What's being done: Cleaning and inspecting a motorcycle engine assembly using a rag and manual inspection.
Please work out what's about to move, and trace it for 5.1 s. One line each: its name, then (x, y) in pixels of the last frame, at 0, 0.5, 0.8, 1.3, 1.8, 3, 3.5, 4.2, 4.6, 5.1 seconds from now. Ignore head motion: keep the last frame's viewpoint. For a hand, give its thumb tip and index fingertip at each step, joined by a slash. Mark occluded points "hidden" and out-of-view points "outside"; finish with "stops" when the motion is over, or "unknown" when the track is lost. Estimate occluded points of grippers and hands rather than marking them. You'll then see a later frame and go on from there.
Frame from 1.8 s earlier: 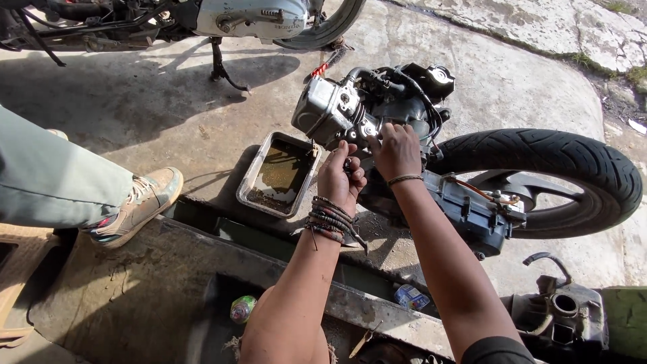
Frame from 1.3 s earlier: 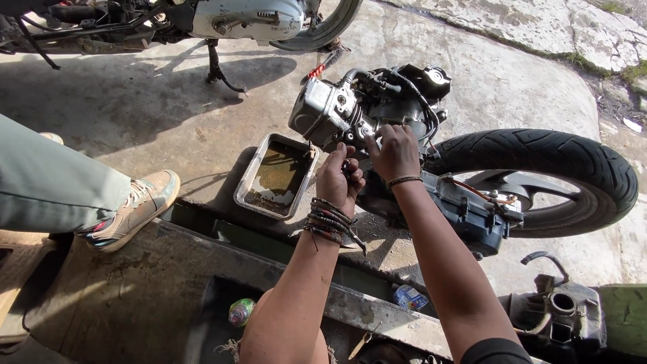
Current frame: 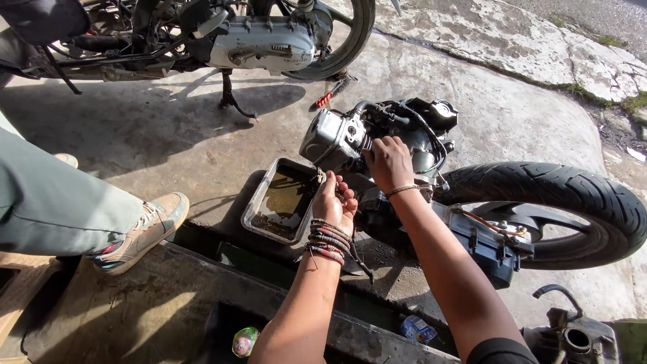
small dark metal bolts: (339, 193) (343, 193) (343, 193) (346, 193) (346, 192) (352, 192) stops
left hand: (329, 169)/(340, 178) (332, 168)/(343, 177) (333, 168)/(344, 177) (337, 167)/(346, 177) (338, 167)/(347, 176) (343, 168)/(352, 178) stops

